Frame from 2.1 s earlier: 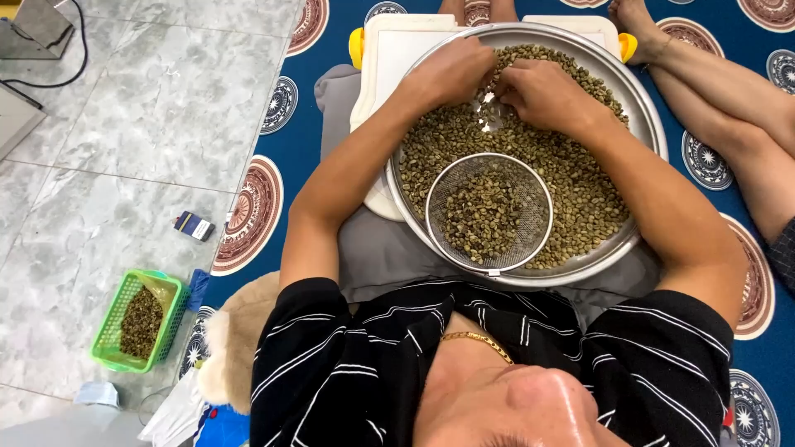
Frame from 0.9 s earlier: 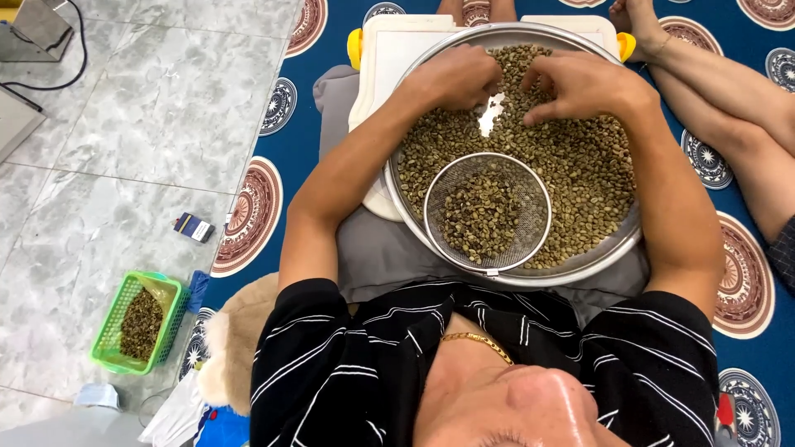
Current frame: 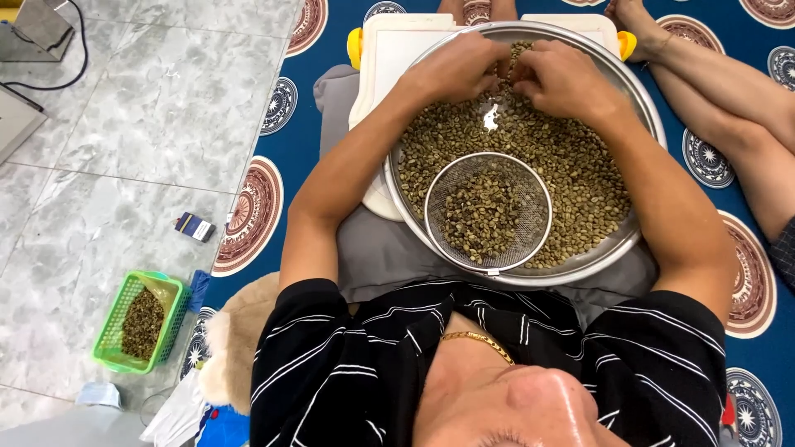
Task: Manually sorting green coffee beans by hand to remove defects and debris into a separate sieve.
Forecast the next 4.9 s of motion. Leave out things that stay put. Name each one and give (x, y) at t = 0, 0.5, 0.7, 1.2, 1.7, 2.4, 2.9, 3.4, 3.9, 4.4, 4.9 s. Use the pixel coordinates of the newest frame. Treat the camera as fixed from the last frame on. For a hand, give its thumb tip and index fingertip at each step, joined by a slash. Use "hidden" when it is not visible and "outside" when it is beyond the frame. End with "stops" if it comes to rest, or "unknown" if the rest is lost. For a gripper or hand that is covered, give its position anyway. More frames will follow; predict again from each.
left hand: (485, 79)/(493, 76) (486, 71)/(498, 69) (506, 131)/(514, 132) (487, 130)/(489, 103) (474, 86)/(490, 85) (513, 132)/(525, 125) (445, 148)/(445, 120) (493, 73)/(490, 85) (493, 78)/(490, 83) (522, 141)/(531, 142) (487, 86)/(483, 90)
right hand: (523, 88)/(527, 82) (504, 88)/(513, 83) (502, 112)/(507, 88) (523, 78)/(515, 71) (492, 182)/(485, 180) (498, 126)/(493, 93) (523, 89)/(527, 85) (511, 132)/(505, 86) (524, 88)/(521, 78) (541, 103)/(530, 88) (498, 129)/(514, 95)

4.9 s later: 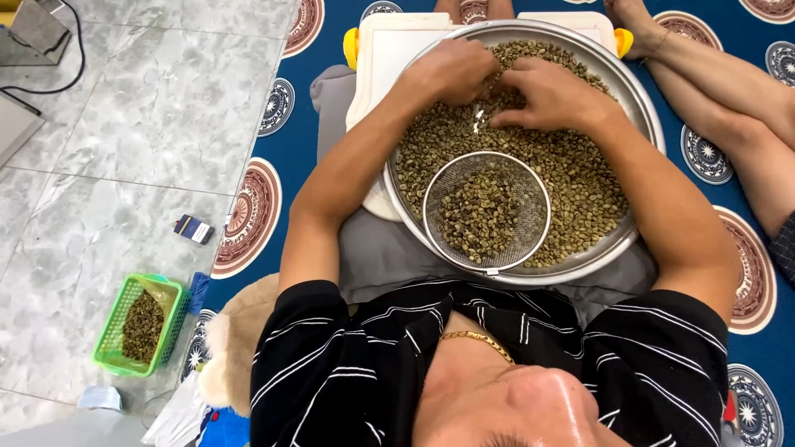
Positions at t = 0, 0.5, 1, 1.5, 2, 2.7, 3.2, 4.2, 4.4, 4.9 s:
left hand: (481, 85)/(476, 89) (474, 77)/(475, 83) (474, 76)/(472, 85) (467, 81)/(473, 89) (467, 77)/(468, 87) (458, 85)/(459, 95) (469, 77)/(472, 83) (475, 83)/(474, 95) (480, 79)/(474, 90) (484, 60)/(478, 65)
right hand: (492, 127)/(507, 93) (497, 108)/(514, 101) (508, 95)/(514, 87) (509, 92)/(504, 85) (491, 187)/(479, 176) (503, 102)/(505, 93) (502, 99)/(502, 94) (516, 97)/(510, 93) (522, 94)/(517, 87) (512, 105)/(508, 102)

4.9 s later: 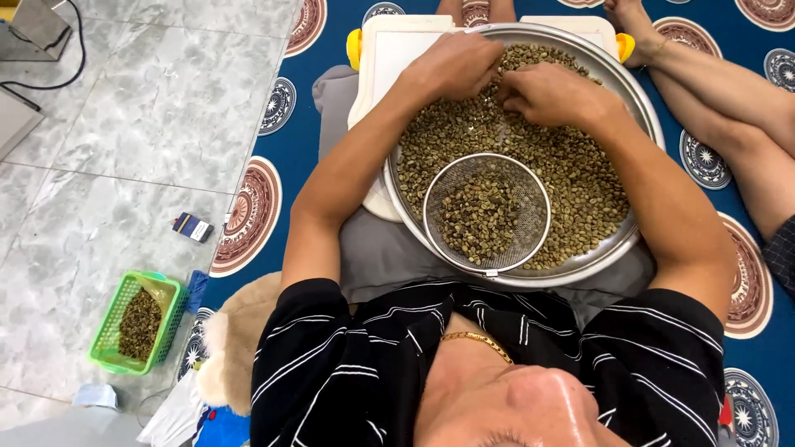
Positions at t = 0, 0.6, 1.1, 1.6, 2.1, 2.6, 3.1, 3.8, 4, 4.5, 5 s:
left hand: (487, 61)/(481, 66) (515, 78)/(516, 75) (456, 139)/(436, 112) (483, 84)/(483, 74) (481, 69)/(476, 68) (494, 77)/(490, 81) (509, 113)/(516, 115) (461, 147)/(451, 110) (459, 82)/(459, 80) (475, 80)/(489, 79) (465, 81)/(476, 84)
right hand: (514, 106)/(510, 103) (514, 94)/(524, 83) (491, 128)/(493, 86) (516, 81)/(521, 74) (480, 128)/(474, 85) (522, 87)/(521, 83) (514, 96)/(515, 74) (506, 88)/(540, 43) (493, 116)/(501, 81) (509, 88)/(513, 82) (493, 116)/(496, 84)

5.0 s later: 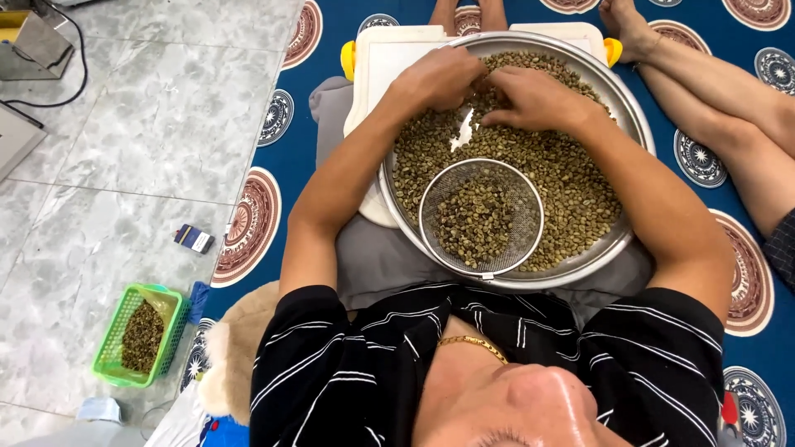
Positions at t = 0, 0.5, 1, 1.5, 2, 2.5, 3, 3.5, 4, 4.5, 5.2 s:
left hand: (458, 89)/(469, 91) (467, 90)/(468, 88) (491, 191)/(502, 187) (460, 110)/(461, 79) (471, 107)/(484, 98) (435, 127)/(464, 143) (477, 127)/(481, 107) (489, 100)/(486, 100) (474, 148)/(476, 110) (471, 95)/(476, 88) (466, 95)/(472, 98)
right hand: (486, 122)/(489, 91) (495, 107)/(509, 97) (501, 122)/(487, 102) (516, 88)/(505, 88) (504, 144)/(487, 111) (517, 80)/(513, 69) (509, 118)/(502, 109) (508, 112)/(502, 104) (512, 116)/(508, 113) (489, 136)/(487, 101) (516, 96)/(510, 91)

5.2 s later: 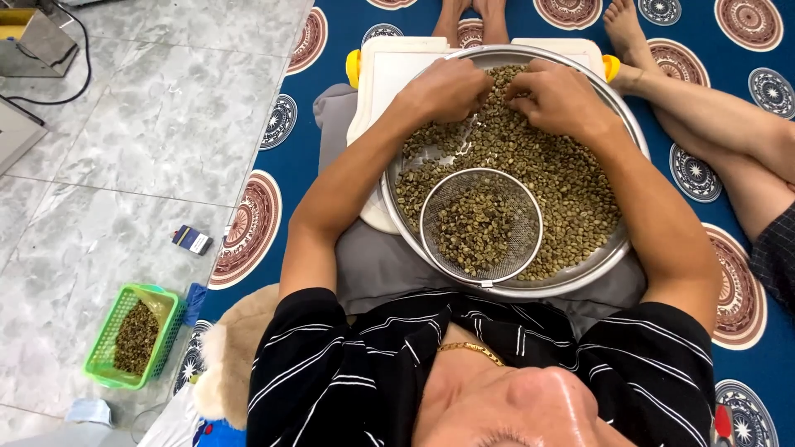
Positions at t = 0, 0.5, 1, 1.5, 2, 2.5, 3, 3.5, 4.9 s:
left hand: (469, 102)/(475, 105) (465, 97)/(467, 105) (470, 88)/(488, 88) (503, 152)/(505, 152) (452, 63)/(489, 29) (479, 142)/(478, 132) (482, 95)/(486, 101) (482, 88)/(483, 91) (479, 95)/(481, 101)
right hand: (519, 104)/(512, 99) (503, 110)/(507, 110) (518, 100)/(504, 90) (506, 121)/(502, 107) (496, 114)/(501, 109) (517, 126)/(516, 114) (510, 117)/(507, 111) (516, 96)/(520, 95) (533, 112)/(527, 104)

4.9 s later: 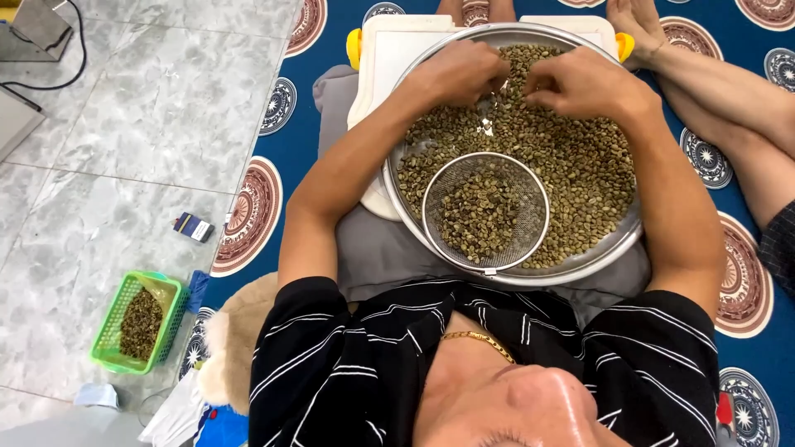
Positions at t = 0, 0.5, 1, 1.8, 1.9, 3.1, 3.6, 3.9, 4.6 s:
left hand: (483, 83)/(485, 88) (478, 69)/(486, 74) (476, 71)/(483, 61) (485, 81)/(492, 81) (485, 80)/(493, 78) (497, 91)/(506, 69) (514, 87)/(512, 81) (486, 133)/(495, 98) (491, 80)/(492, 79)
right hand: (540, 100)/(534, 92) (524, 101)/(528, 100) (489, 118)/(485, 73) (526, 80)/(521, 75) (522, 84)/(524, 80) (510, 95)/(521, 89) (491, 130)/(490, 97) (509, 91)/(521, 85) (513, 89)/(519, 86)

